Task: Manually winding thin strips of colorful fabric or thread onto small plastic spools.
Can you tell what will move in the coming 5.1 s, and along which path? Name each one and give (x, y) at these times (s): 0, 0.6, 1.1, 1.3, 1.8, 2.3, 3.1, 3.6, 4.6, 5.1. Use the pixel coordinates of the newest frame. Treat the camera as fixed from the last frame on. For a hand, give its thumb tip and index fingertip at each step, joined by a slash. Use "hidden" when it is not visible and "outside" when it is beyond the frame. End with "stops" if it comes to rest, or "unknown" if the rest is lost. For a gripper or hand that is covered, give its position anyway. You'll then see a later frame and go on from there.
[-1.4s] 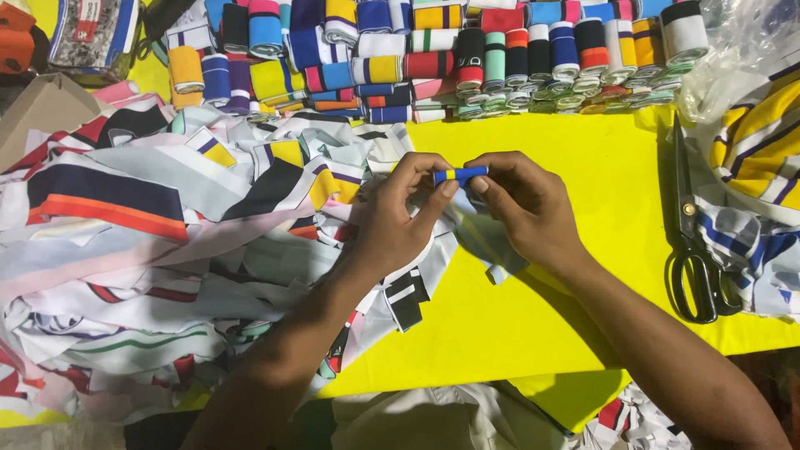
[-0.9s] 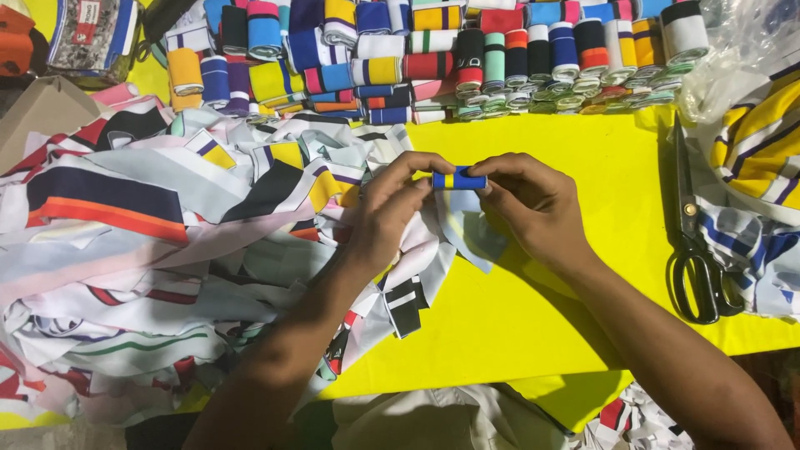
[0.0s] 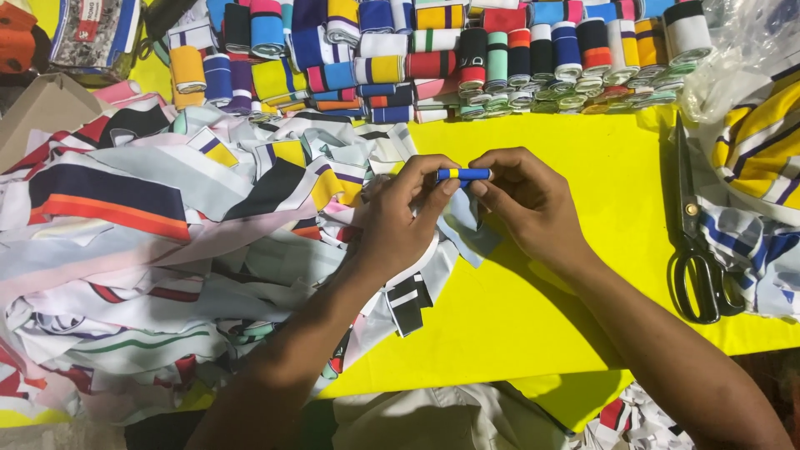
right hand: (476, 193)/(470, 167) (481, 191)/(474, 169) (477, 191)/(468, 172) (478, 191)/(468, 172) (478, 193)/(470, 171) (487, 197)/(476, 173) (478, 189)/(469, 170) (477, 196)/(470, 173) (479, 191)/(469, 164) (476, 188)/(464, 149)

